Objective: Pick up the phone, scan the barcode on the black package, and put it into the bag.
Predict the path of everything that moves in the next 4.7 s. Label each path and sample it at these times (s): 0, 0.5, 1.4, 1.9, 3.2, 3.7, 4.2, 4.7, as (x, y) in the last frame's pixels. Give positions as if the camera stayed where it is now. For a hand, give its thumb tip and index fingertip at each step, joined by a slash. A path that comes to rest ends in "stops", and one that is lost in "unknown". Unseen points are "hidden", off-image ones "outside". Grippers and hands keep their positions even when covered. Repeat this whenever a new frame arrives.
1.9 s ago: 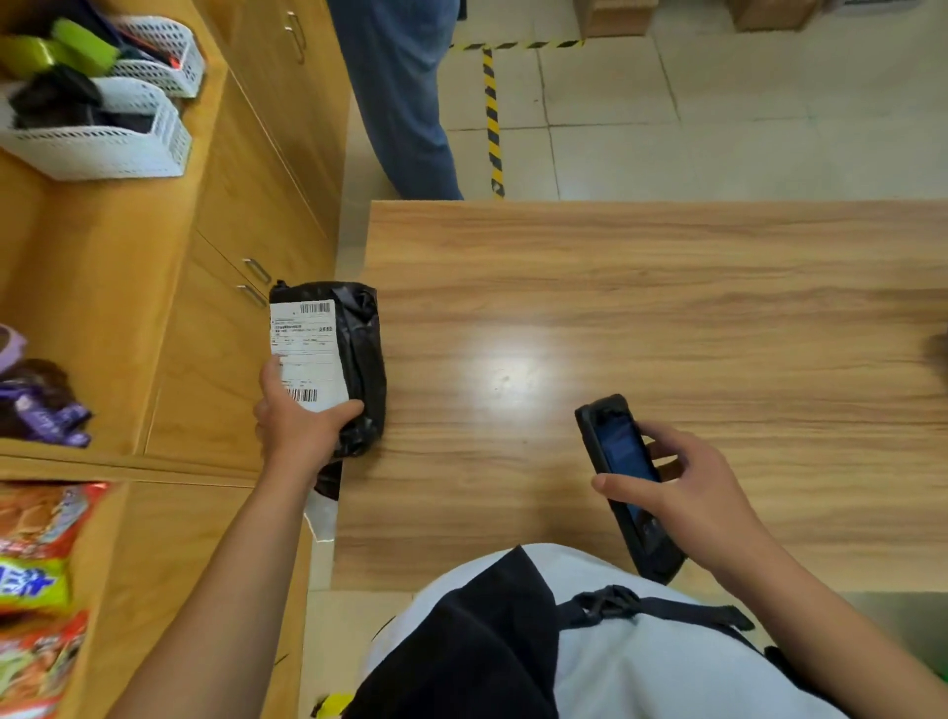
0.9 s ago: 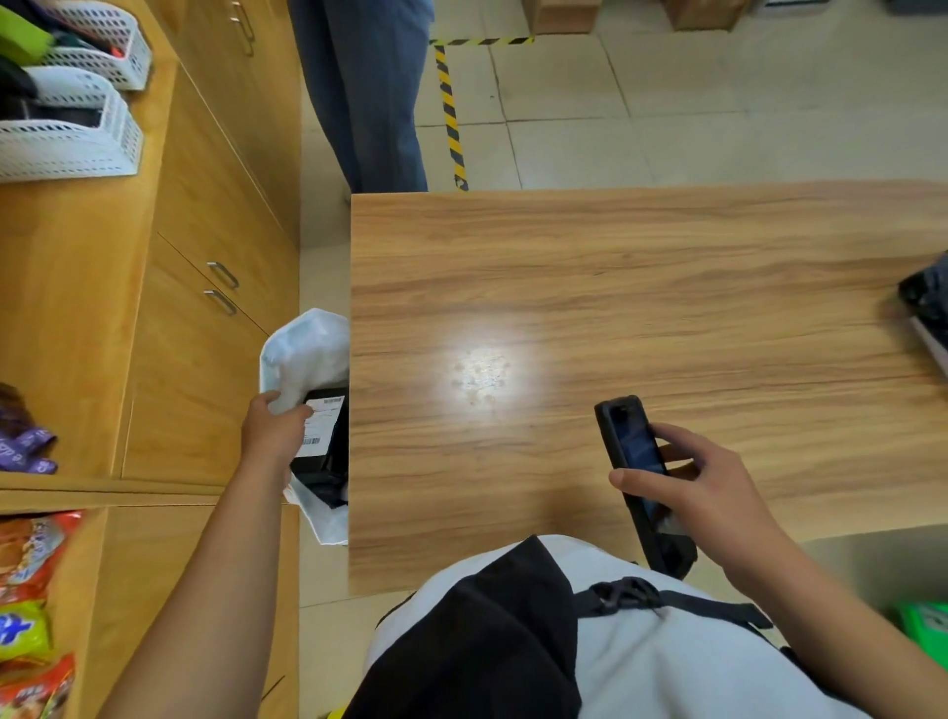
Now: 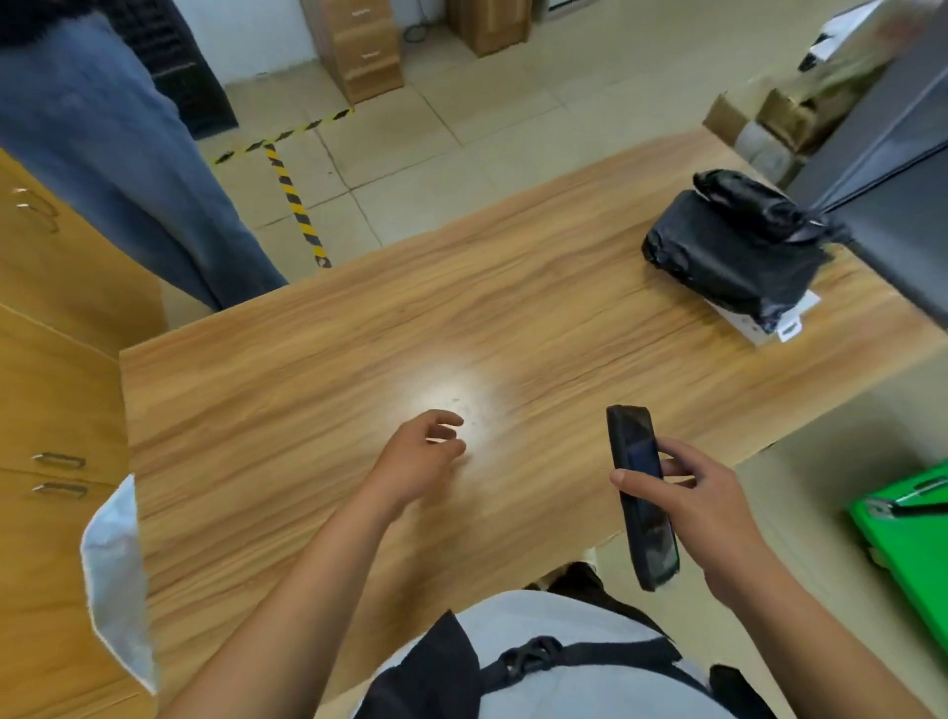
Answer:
black handheld scanner phone: (643, 497) (851, 464) (919, 483) (847, 412) (583, 468) (526, 496) (501, 539) (498, 558)
flat black package with white label: (761, 206) (761, 206) (788, 198) (652, 197) (410, 478) (412, 470) (426, 466) (421, 469)
left hand: (461, 437)/(465, 420) (712, 327)/(709, 310) (790, 135)/(803, 130) (627, 144)/(648, 131) (308, 517)/(302, 498) (441, 491)/(352, 475) (439, 506)/(386, 429) (411, 545)/(359, 480)
right hand: (615, 473)/(639, 433) (828, 436)/(840, 415) (893, 453)/(905, 433) (810, 397)/(834, 364) (547, 469)/(560, 404) (493, 494)/(517, 423) (461, 542)/(500, 462) (451, 582)/(487, 521)

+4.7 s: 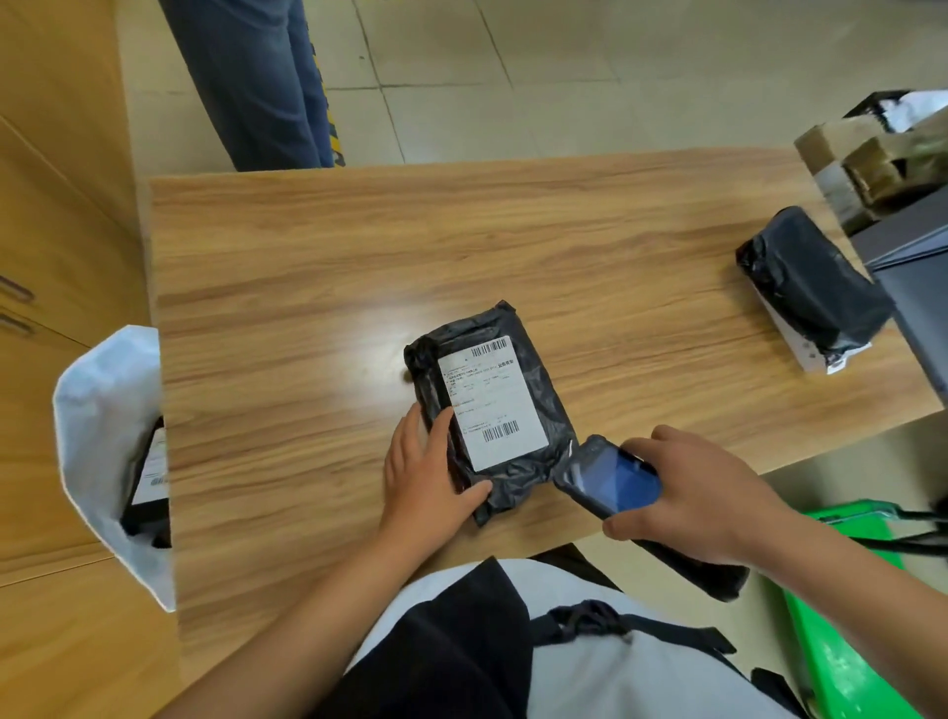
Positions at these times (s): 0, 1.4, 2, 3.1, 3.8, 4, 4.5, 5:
black handheld scanner phone: (644, 511) (694, 462) (749, 410) (526, 472) (451, 506) (454, 508) (476, 477) (713, 411)
flat black package with white label: (490, 406) (509, 401) (527, 400) (321, 459) (32, 438) (84, 449) (91, 495) hidden
left hand: (491, 479)/(443, 401) (522, 430)/(468, 379) (570, 415)/(486, 374) (372, 490)/(274, 434) (86, 435)/(37, 429) (112, 424)/(66, 431) (215, 432)/(211, 408) (565, 327)/(576, 307)
right hand: (599, 526)/(619, 474) (657, 462)/(668, 425) (735, 414)/(714, 357) (490, 488)/(491, 395) (411, 523)/(421, 439) (412, 522)/(429, 431) (432, 484)/(455, 400) (693, 395)/(699, 349)

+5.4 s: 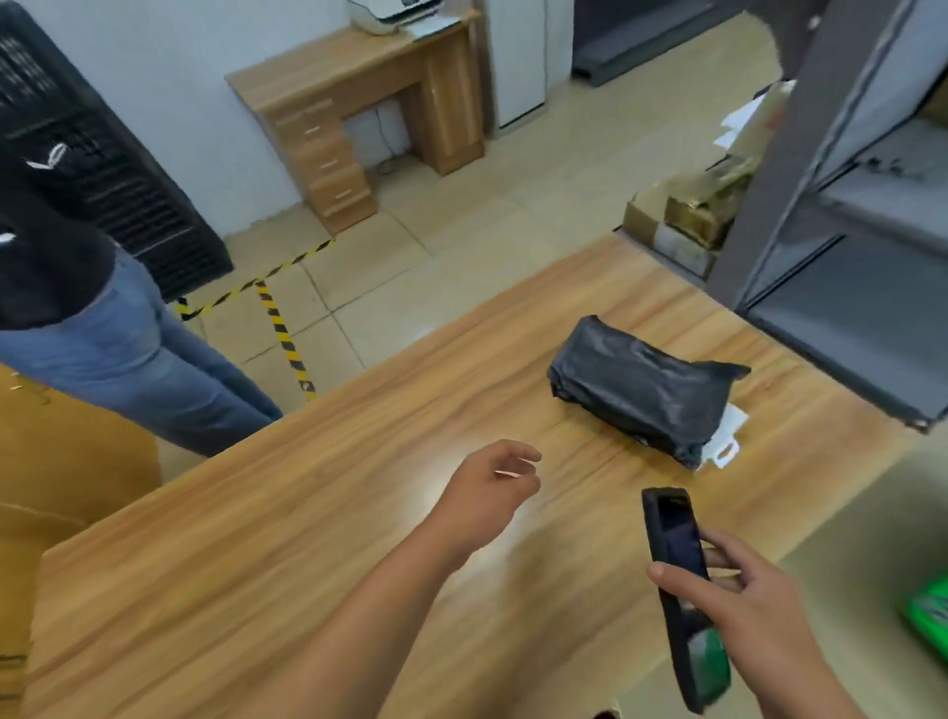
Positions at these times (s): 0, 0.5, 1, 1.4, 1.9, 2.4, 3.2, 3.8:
black handheld scanner phone: (686, 596) (867, 590) (868, 611) (713, 563) (550, 594) (488, 640) outside outside
thick black package with white label: (643, 388) (642, 387) (628, 431) (474, 483) (358, 655) (367, 669) (388, 686) (385, 684)
left hand: (535, 476)/(544, 461) (653, 420)/(692, 353) (649, 473)/(664, 370) (492, 517)/(424, 436) outside outside/(261, 716) outside/(326, 667) outside/(328, 663)
right hand: (645, 574)/(672, 526) (825, 555)/(851, 519) (826, 574)/(843, 538) (668, 555)/(673, 504) (507, 598)/(514, 524) (448, 646)/(456, 574) outside outside

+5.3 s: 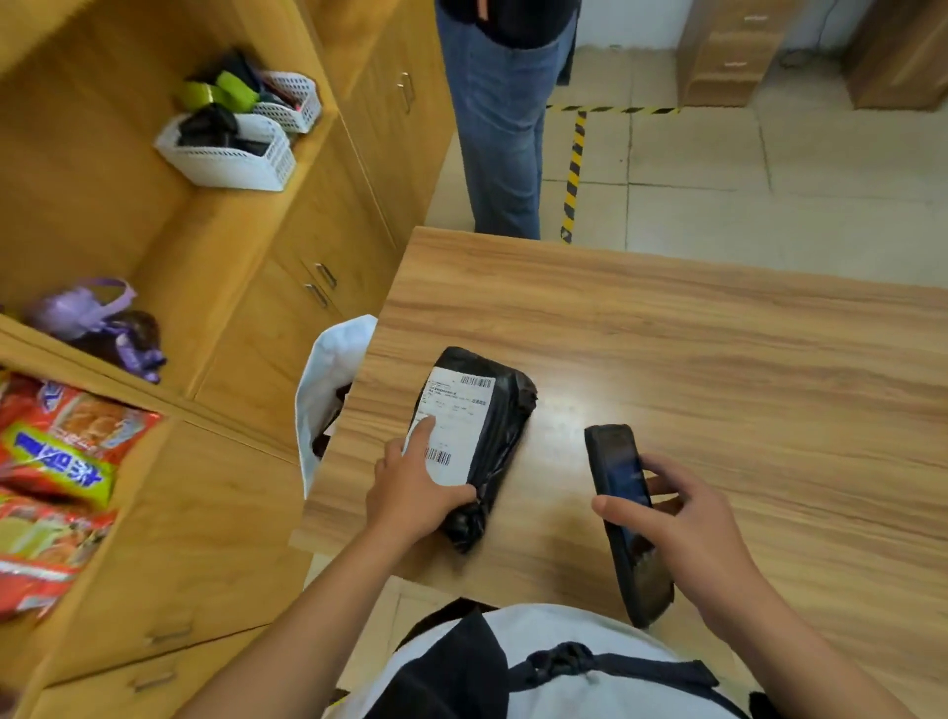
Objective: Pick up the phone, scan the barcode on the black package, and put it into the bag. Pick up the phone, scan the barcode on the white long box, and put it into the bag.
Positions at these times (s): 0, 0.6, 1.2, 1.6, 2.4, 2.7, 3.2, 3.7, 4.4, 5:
black handheld scanner phone: (630, 522) (564, 487) (548, 478) (630, 503) outside outside outside outside (923, 621) (906, 673)
thick black package with white label: (468, 437) (320, 361) (332, 410) (332, 410) hidden hidden hidden hidden hidden hidden
long white box with hang tab: outside outside outside outside outside outside (934, 511) (652, 479) (630, 484) (638, 479)
left hand: (476, 489)/(431, 414) (322, 367)/(299, 358) (317, 417)/(321, 404) (458, 413)/(469, 397) outside outside (912, 516)/outside (635, 485)/(711, 470) (619, 493)/(598, 446) (604, 477)/(621, 417)
right hand: (595, 499)/(625, 449) (531, 471)/(566, 425) (516, 462)/(554, 418) (603, 478)/(640, 435) outside outside outside outside (880, 597)/(902, 530) (813, 655)/(840, 621)

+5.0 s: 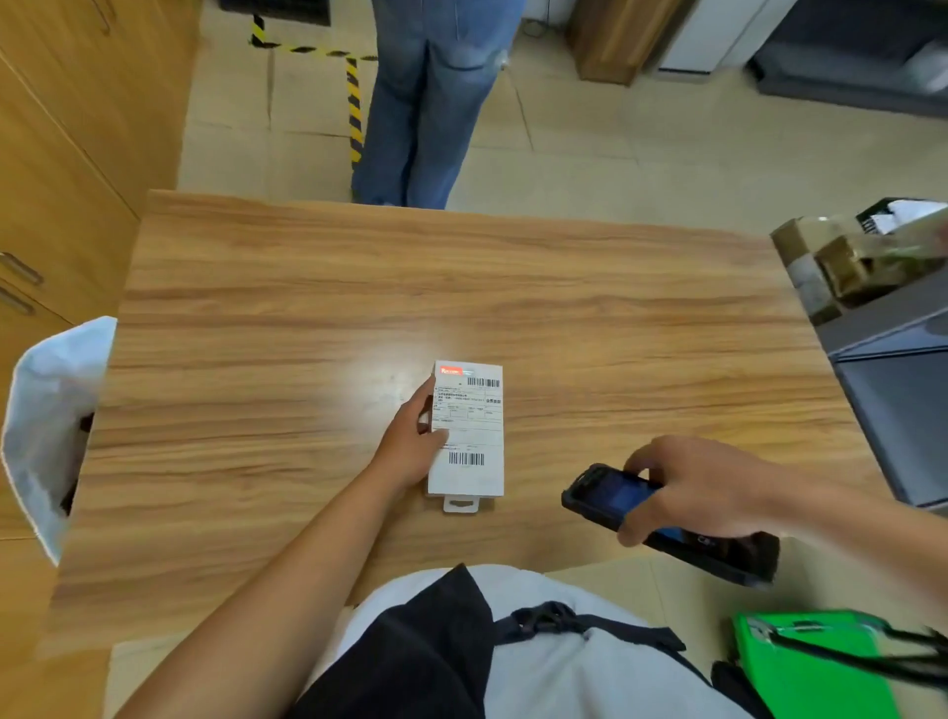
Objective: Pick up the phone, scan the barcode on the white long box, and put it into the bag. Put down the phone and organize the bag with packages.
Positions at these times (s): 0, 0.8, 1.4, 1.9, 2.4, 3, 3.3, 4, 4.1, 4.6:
black handheld scanner phone: (667, 523) (687, 536) (658, 482) (628, 458) (545, 450) (365, 475) (361, 488) (438, 469) (475, 465) (717, 473)
long white box with hang tab: (467, 430) (459, 433) (442, 427) (393, 462) (214, 436) (15, 418) (74, 394) (105, 425) stops
left hand: (436, 438)/(440, 376) (436, 436)/(440, 379) (502, 484)/(434, 419) (466, 509)/(399, 446) (291, 485)/(187, 447) outside (30, 430)/outside (244, 402)/(246, 379) (305, 400)/(308, 379) (586, 410)/(590, 395)
right hand: (612, 539)/(625, 500) (650, 547)/(657, 516) (658, 461)/(662, 431) (636, 438)/(621, 403) (522, 449)/(524, 402) (281, 476)/(309, 417) (260, 491)/(304, 433) (350, 461)/(417, 407) (409, 450)/(462, 402) (730, 442)/(735, 430)

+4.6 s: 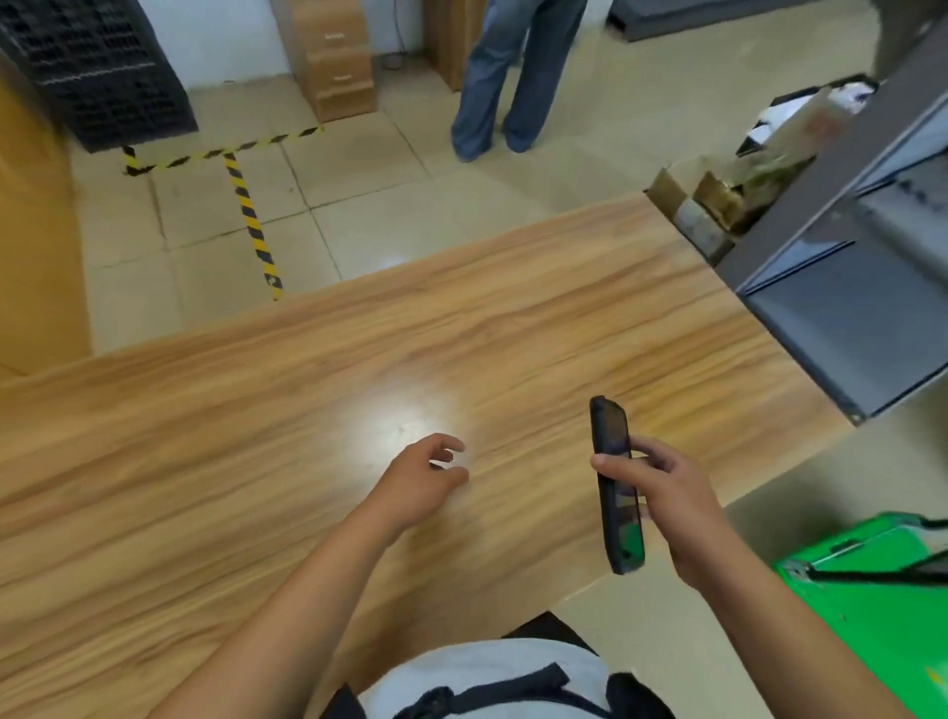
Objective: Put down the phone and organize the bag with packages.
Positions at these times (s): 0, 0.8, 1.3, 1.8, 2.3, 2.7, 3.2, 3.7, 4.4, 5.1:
black handheld scanner phone: (618, 483) (734, 398) (753, 396) (753, 396) hidden hidden hidden hidden hidden hidden
left hand: (465, 466)/(467, 447) (545, 510)/(524, 449) (497, 486)/(477, 447) (203, 605)/(196, 574) outside outside outside outside outside unknown
right hand: (593, 465)/(604, 443) (723, 398)/(752, 368) (680, 381)/(715, 338) (375, 477)/(387, 430) outside/(26, 677) outside/(52, 692) outside/(86, 669) (34, 711)/(70, 650) (1, 718)/(36, 667) outside

